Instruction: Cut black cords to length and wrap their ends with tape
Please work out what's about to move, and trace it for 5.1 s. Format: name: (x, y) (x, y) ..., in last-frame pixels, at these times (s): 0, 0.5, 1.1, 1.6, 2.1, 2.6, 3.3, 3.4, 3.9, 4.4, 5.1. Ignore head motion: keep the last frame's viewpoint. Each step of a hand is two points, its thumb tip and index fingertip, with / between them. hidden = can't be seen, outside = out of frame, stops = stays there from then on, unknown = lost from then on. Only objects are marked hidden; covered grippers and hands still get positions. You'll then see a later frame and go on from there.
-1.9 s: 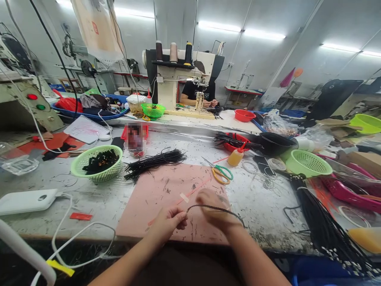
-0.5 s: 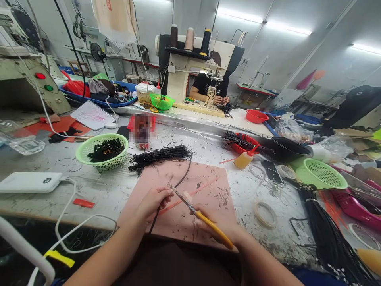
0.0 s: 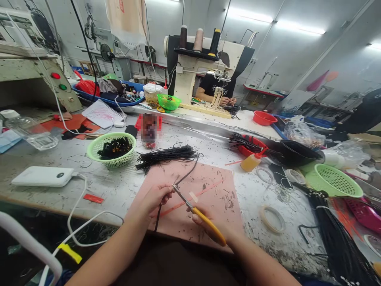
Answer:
scissors with yellow and green handles: (200, 214) (197, 201) (236, 174) (230, 173) (226, 176) (229, 175) (241, 183) stops
roll of masking tape: (272, 219) (272, 219) (272, 219) (272, 219) (272, 219) (272, 219) (276, 212) (275, 211) (229, 199) (220, 201) (221, 204)
long black cord: (161, 207) (159, 207) (190, 197) (191, 197) (192, 201) (193, 199) (201, 176) (203, 178) (212, 189) (202, 195) (206, 196)
left hand: (175, 189)/(174, 193) (174, 197)/(174, 190) (162, 215)/(158, 216) (166, 216)/(161, 219) (159, 221)/(158, 226) (159, 221)/(158, 225) (190, 193)/(186, 194) (194, 194)/(189, 195) (208, 202)/(205, 204) (204, 211)/(199, 210) (204, 213)/(199, 213)
right hand: (192, 216)/(187, 212) (186, 210)/(186, 193) (230, 179)/(229, 168) (226, 176)/(225, 167) (226, 179)/(227, 170) (227, 178)/(228, 170) (261, 201)/(267, 208) (262, 204)/(267, 208) (215, 214)/(213, 214) (208, 209)/(207, 214) (206, 219)/(202, 201)

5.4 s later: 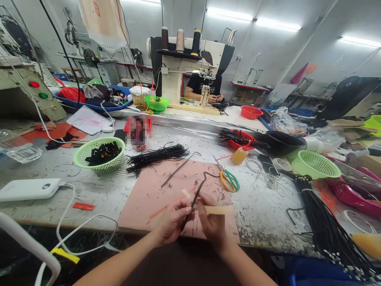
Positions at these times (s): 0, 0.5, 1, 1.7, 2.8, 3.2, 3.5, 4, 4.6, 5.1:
scissors with yellow and green handles: (227, 178) (227, 178) (227, 178) (227, 178) (227, 178) (227, 178) (227, 178) (227, 178) (228, 185) (203, 210)
roll of masking tape: (218, 210) (219, 208) (217, 208) (213, 208) (216, 210) (219, 212) (243, 203) (248, 202) (255, 201) (255, 201)
long black cord: (196, 195) (194, 190) (195, 190) (197, 195) (197, 205) (200, 205) (194, 198) (188, 193) (180, 185) (171, 196)
left hand: (194, 208)/(190, 210) (192, 202)/(188, 203) (193, 204)/(192, 206) (191, 203)/(186, 208) (198, 211)/(194, 221) (197, 210)/(194, 220) (191, 207)/(188, 214) (185, 199)/(184, 204) (178, 191)/(178, 196) (175, 191)/(174, 195)
right hand: (198, 202)/(194, 195) (195, 203)/(197, 204) (192, 204)/(195, 206) (194, 205)/(188, 203) (195, 210)/(194, 211) (195, 208)/(192, 212) (228, 193)/(221, 193) (247, 186)/(248, 188) (226, 190)/(220, 174) (197, 220)/(191, 215)

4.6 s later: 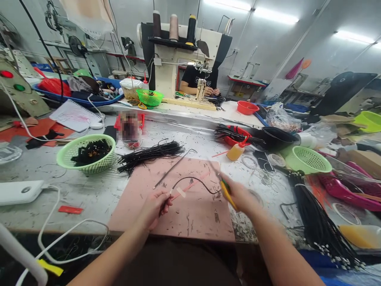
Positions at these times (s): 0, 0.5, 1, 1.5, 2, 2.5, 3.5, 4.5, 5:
scissors with yellow and green handles: (224, 187) (195, 218) (174, 205) (182, 181) (168, 189) (216, 167) (213, 171) (231, 175) (237, 180)
roll of masking tape: (256, 199) (256, 199) (256, 199) (256, 199) (256, 199) (256, 199) (256, 199) (245, 202) (239, 204)
long black cord: (174, 187) (164, 199) (144, 206) (140, 209) (160, 196) (174, 194) (179, 199) (185, 177) (191, 182)
short wavy black cord: hidden (199, 181) (176, 162) stops
left hand: (172, 193)/(172, 198) (168, 193)/(167, 198) (151, 189)/(153, 195) (149, 196)/(150, 196) (159, 197)/(154, 196) (143, 218)/(143, 217) (142, 224)/(141, 229) (175, 195)/(173, 197) (185, 196)/(182, 200)
right hand: (222, 189)/(216, 173) (191, 224)/(185, 217) (172, 214)/(170, 213) (189, 182)/(184, 176) (169, 195)/(165, 178) (211, 171)/(212, 160) (212, 174)/(213, 165) (237, 181)/(236, 177) (243, 203)/(248, 206)

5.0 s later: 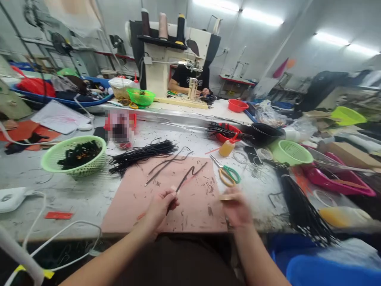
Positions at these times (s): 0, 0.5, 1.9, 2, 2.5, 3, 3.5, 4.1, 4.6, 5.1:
scissors with yellow and green handles: (226, 173) (226, 173) (226, 173) (226, 173) (226, 173) (226, 173) (226, 173) (226, 173) (224, 171) (211, 224)
roll of masking tape: (230, 198) (207, 207) (209, 207) (210, 207) (209, 207) (211, 206) (206, 210) (245, 196) (252, 197) (252, 197)
long black cord: (183, 180) (192, 195) (189, 187) (187, 188) (191, 195) (189, 197) (188, 197) (185, 205) (182, 198) (169, 202)
left hand: (179, 194)/(176, 198) (191, 204)/(188, 209) (184, 201)/(184, 204) (185, 203)/(186, 204) (186, 203)/(181, 206) (188, 207)/(185, 213) (188, 206)/(186, 214) (188, 207)/(183, 217) (184, 200)/(182, 205) (177, 195)/(177, 200)
right hand: (233, 197)/(238, 199) (191, 202)/(193, 207) (186, 200)/(189, 202) (186, 200)/(189, 202) (186, 203)/(182, 201) (187, 206)/(186, 207) (186, 203)/(185, 206) (230, 195)/(222, 188) (230, 178)/(227, 167) (206, 235)/(199, 220)

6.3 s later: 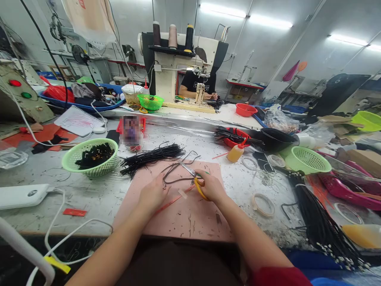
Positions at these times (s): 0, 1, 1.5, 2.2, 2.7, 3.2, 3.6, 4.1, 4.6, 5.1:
scissors with yellow and green handles: (196, 180) (178, 178) (215, 164) (211, 169) (212, 171) (216, 164) (248, 190) (244, 210) stops
roll of masking tape: (263, 206) (263, 206) (263, 206) (263, 206) (263, 206) (263, 206) (260, 200) (256, 194) (238, 198) (209, 218)
long black cord: (161, 191) (162, 190) (177, 195) (178, 199) (182, 200) (184, 190) (197, 179) (200, 179) (198, 184) (199, 193)
left hand: (167, 186)/(167, 176) (164, 190)/(160, 190) (149, 218)/(147, 218) (146, 223)/(145, 228) (143, 228)/(145, 231) (159, 214)/(157, 217) (181, 198)/(178, 199) (187, 193)/(183, 195) (189, 197)/(187, 200) (192, 205)/(189, 207)
right hand: (199, 184)/(193, 172) (173, 188)/(172, 172) (211, 169)/(211, 160) (213, 173)/(212, 164) (214, 175)/(214, 165) (217, 166)/(217, 158) (243, 194)/(245, 184) (249, 192)/(250, 192) (228, 196)/(230, 195) (192, 210)/(195, 211)

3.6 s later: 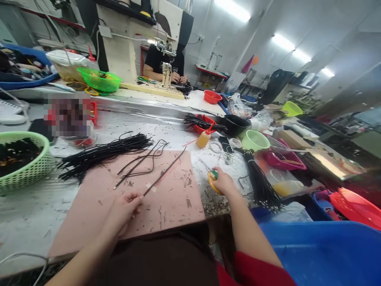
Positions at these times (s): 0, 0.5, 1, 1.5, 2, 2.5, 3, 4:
scissors with yellow and green handles: (211, 176) (208, 196) stops
roll of masking tape: (222, 182) (220, 178) (203, 187) (173, 216) (184, 207) (177, 209) (177, 210) (181, 207)
long black cord: (164, 173) (167, 173) (164, 179) (165, 190) (156, 190) (159, 190) (157, 191) (159, 201)
left hand: (146, 197)/(142, 199) (151, 192)/(148, 194) (154, 195)/(152, 199) (157, 204)/(154, 207) (152, 200)/(149, 203) (154, 202)/(153, 203) (155, 205)/(149, 209) (162, 211)/(161, 215)
right hand: (209, 179)/(211, 170) (214, 177)/(215, 176) (195, 185)/(197, 184) (158, 209)/(160, 210) (160, 199)/(161, 201) (155, 200)/(158, 200) (155, 205)/(152, 204) (160, 206)/(163, 205)

